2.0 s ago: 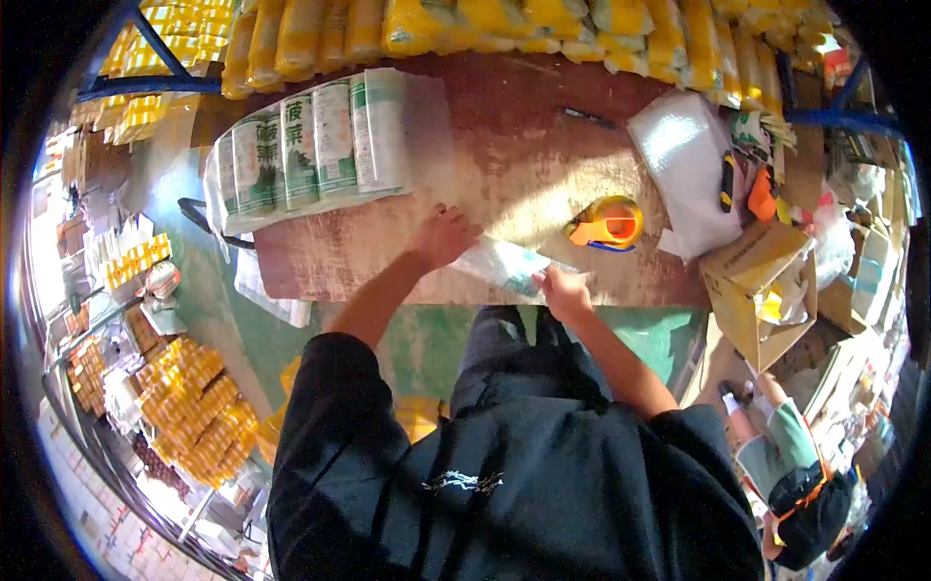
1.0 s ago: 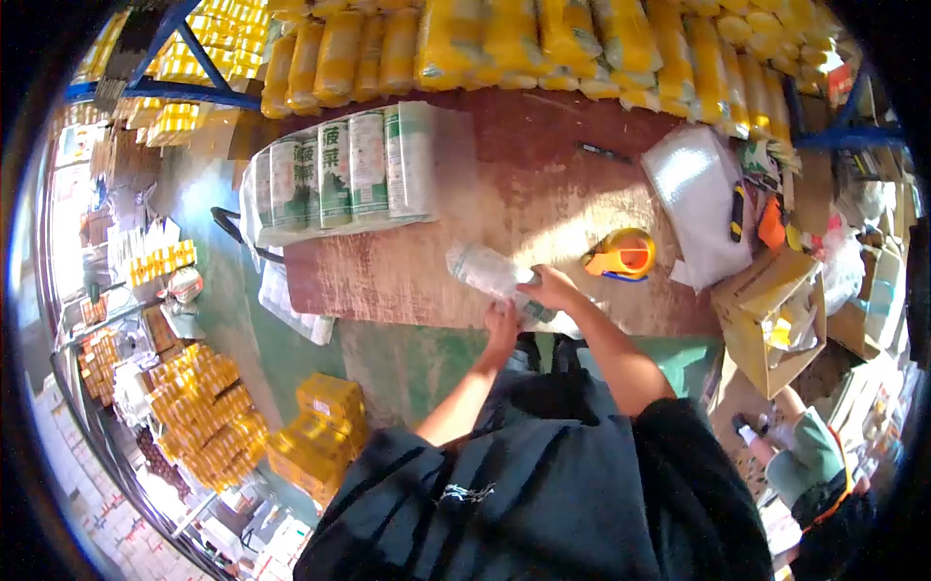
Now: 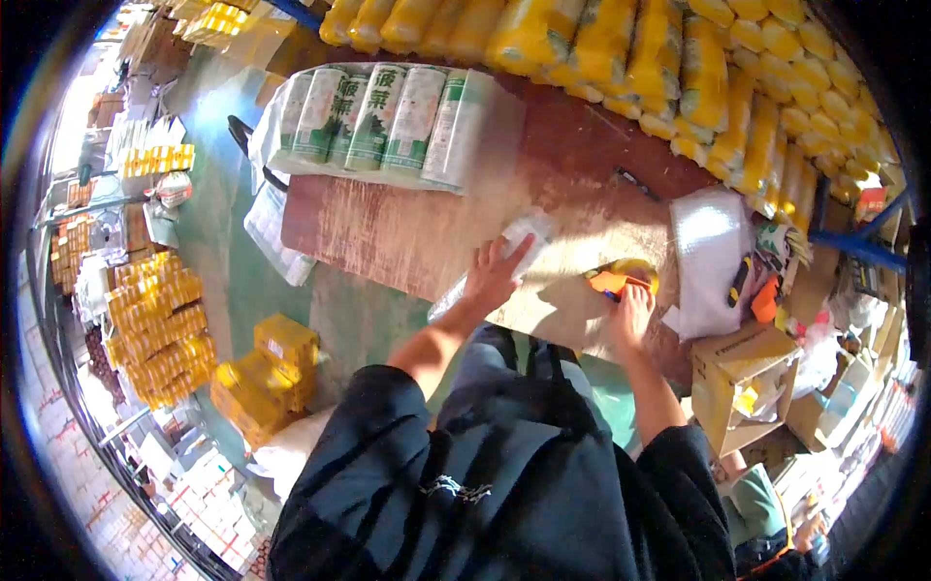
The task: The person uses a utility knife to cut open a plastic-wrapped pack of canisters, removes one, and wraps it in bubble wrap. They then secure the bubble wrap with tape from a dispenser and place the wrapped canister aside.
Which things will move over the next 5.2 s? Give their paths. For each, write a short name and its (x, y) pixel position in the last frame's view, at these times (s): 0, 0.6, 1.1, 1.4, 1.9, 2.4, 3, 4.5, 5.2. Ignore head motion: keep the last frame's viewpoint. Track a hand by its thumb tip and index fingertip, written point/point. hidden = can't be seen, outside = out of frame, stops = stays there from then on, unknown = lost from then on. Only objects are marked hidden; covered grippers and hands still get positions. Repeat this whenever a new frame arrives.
bubble-wrapped canister with yellow tape: (492, 267) (483, 277) (473, 274) (468, 269) (471, 265) (517, 283) (499, 289) (504, 292) (520, 286)
orange and blue tape dispenser: (624, 280) (547, 277) (544, 270) (540, 268) (542, 263) (582, 298) (571, 280) (574, 273) (580, 284)
left hand: (517, 279)/(531, 236) (511, 291)/(524, 276) (510, 280)/(509, 234) (512, 277)/(511, 219) (514, 270)/(510, 216) (550, 297)/(542, 249) (544, 288)/(534, 239) (554, 278)/(531, 226) (552, 272)/(535, 233)
right hand: (611, 299)/(626, 286) (540, 267)/(558, 294) (539, 266)/(550, 286) (537, 266)/(548, 287) (539, 260)/(556, 279) (580, 301)/(596, 320) (568, 279)/(581, 295) (573, 274)/(590, 286) (570, 268)/(589, 276)

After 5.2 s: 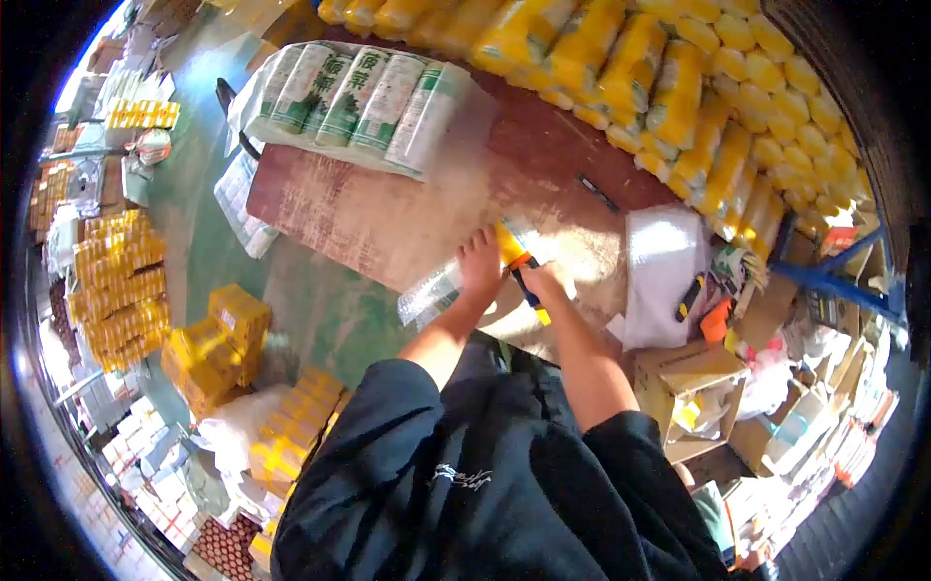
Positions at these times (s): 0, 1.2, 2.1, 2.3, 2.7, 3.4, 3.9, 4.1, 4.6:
bubble-wrapped canister with yellow tape: (465, 275) (519, 240) (519, 230) (522, 229) (520, 227) stops
left hand: (499, 265)/(486, 225) (497, 281)/(489, 272) (503, 291)/(478, 236) (497, 276)/(478, 229) (498, 278)/(482, 229) (504, 282)/(471, 240) (502, 285)/(471, 247) (498, 289)/(468, 249) (492, 278)/(466, 246)
right hand: (517, 263)/(536, 274) (507, 258)/(529, 274) (509, 265)/(521, 285) (516, 274)/(532, 292) (513, 272)/(527, 294) (516, 279)/(533, 297) (516, 281)/(535, 296) (510, 280)/(530, 295) (507, 278)/(526, 293)

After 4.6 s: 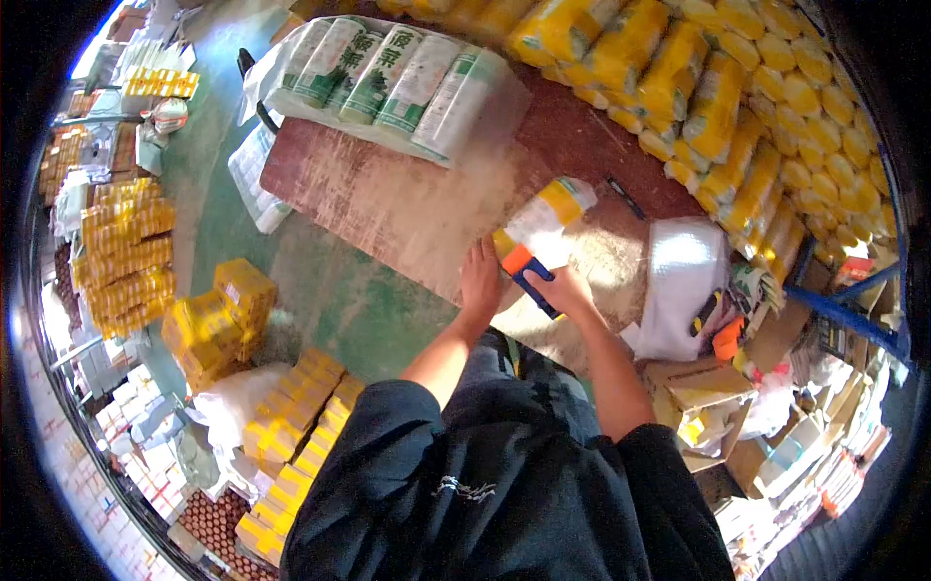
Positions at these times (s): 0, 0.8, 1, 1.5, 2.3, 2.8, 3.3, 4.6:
bubble-wrapped canister with yellow tape: (540, 222) (518, 219) (525, 218) (515, 233) (517, 289) (526, 297) (526, 287) (519, 285)
orange and blue tape dispenser: (531, 279) (544, 284) (546, 286) (610, 271) (619, 278) stops
left hand: (512, 274)/(488, 239) (507, 274)/(482, 219) (520, 268)/(487, 220) (522, 250)/(514, 252) (488, 250)/(535, 264) (501, 267)/(498, 258) (515, 317)/(509, 316) (504, 287)/(495, 288)
right hand: (528, 276)/(545, 293) (537, 282)/(560, 291) (538, 276)/(562, 289) (594, 288)/(610, 271) (543, 334)/(531, 311) (545, 322)/(550, 314) (529, 276)/(544, 265) (524, 290)/(548, 279)

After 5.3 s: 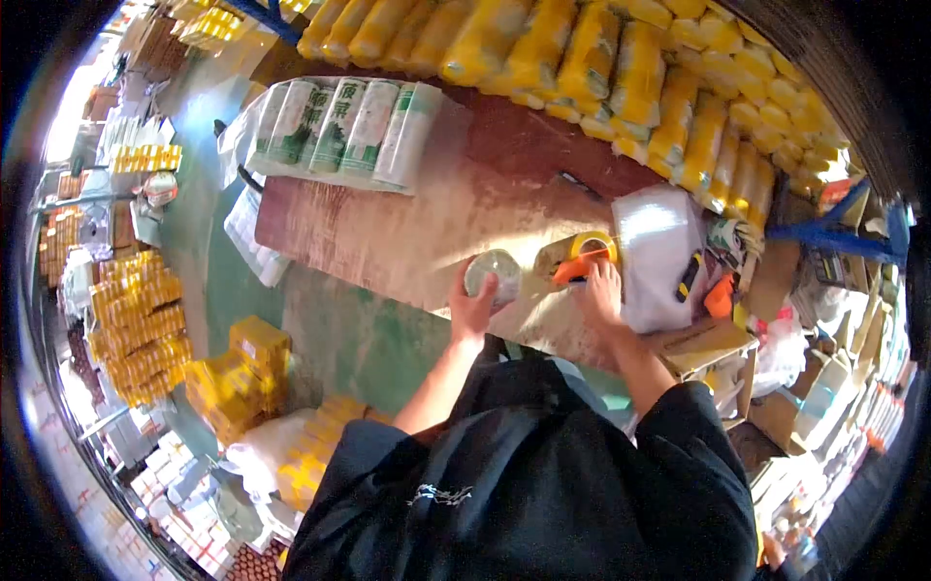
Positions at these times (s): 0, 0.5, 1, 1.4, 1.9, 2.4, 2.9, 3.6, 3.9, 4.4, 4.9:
bubble-wrapped canister with yellow tape: (492, 279) (495, 279) (500, 280) (493, 279) (485, 268) (455, 253) (467, 259) (480, 259) (487, 263) (508, 272) (481, 272)
orange and blue tape dispenser: (586, 260) (560, 313) (528, 289) (539, 286) (530, 294) (514, 280) (474, 256) (539, 302) (553, 314) (545, 292) (521, 301)
left hand: (493, 274)/(479, 258) (502, 273)/(481, 257) (528, 295)/(485, 259) (490, 269)/(490, 256) (474, 252)/(471, 242) (459, 228)/(466, 207) (441, 227)/(444, 210) (490, 268)/(499, 241) (518, 302)/(540, 271) (521, 294)/(518, 243) (484, 293)/(485, 238)
right hand: (584, 284)/(591, 262) (556, 326)/(567, 310) (510, 291)/(555, 288) (533, 295)/(561, 301) (528, 300)/(545, 309) (504, 279)/(520, 293) (465, 254)/(502, 253) (536, 303)/(561, 315) (550, 316)/(569, 321) (542, 301)/(561, 311) (520, 306)/(537, 311)

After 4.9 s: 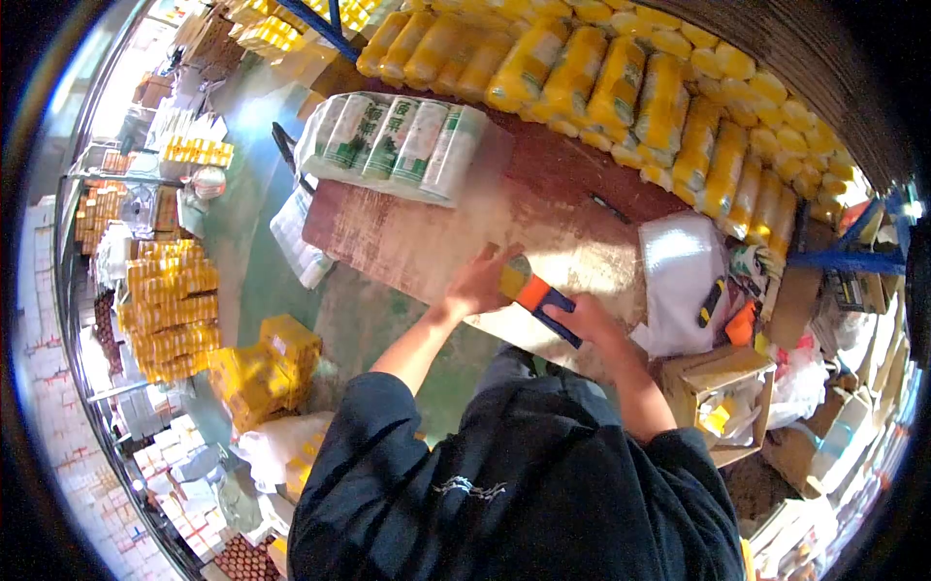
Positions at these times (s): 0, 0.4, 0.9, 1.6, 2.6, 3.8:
bubble-wrapped canister with yellow tape: (511, 276) (502, 264) (524, 284) (534, 284) (532, 288) (604, 271)
orange and blue tape dispenser: (545, 306) (536, 281) (541, 289) (594, 324) (572, 310) (610, 312)
left hand: (512, 296)/(516, 245) (507, 282)/(500, 238) (497, 287)/(499, 242) (531, 306)/(548, 267) (533, 304)/(546, 254) (597, 245)/(588, 223)
right hand: (543, 310)/(560, 319) (528, 285)/(562, 291) (527, 293)/(559, 294) (585, 324)/(609, 330) (569, 318)/(582, 319) (622, 308)/(654, 264)

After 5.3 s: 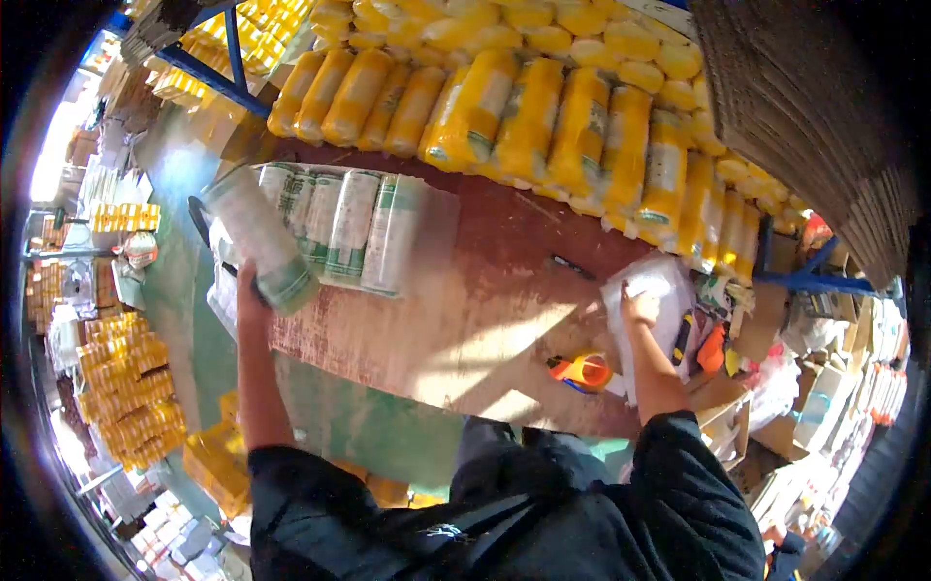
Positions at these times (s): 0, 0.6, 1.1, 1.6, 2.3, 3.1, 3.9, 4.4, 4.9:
white and green canister: (262, 240) (454, 433) (526, 477) (525, 482) (509, 449) (481, 430) (476, 380) (497, 398) (508, 393)
clear bubble wrap bag: (650, 320) (656, 346) (595, 382) (591, 413) (538, 331) (491, 409) (473, 370) (494, 391) (503, 389)
left hand: (247, 263)/(262, 246) (407, 436)/(472, 396) (496, 486)/(536, 446) (529, 504)/(524, 447) (516, 449)/(509, 418) (457, 414)/(485, 406) (488, 389)/(495, 384) (462, 403)/(466, 399) (469, 378)/(473, 372)
right hand: (624, 286)/(645, 295) (700, 337)/(695, 332) (538, 416)/(536, 410) (577, 399)/(573, 400) (549, 385)/(523, 381) (514, 428)/(507, 432) (504, 414)/(495, 404) (529, 429)/(522, 419) (540, 416)/(545, 417)

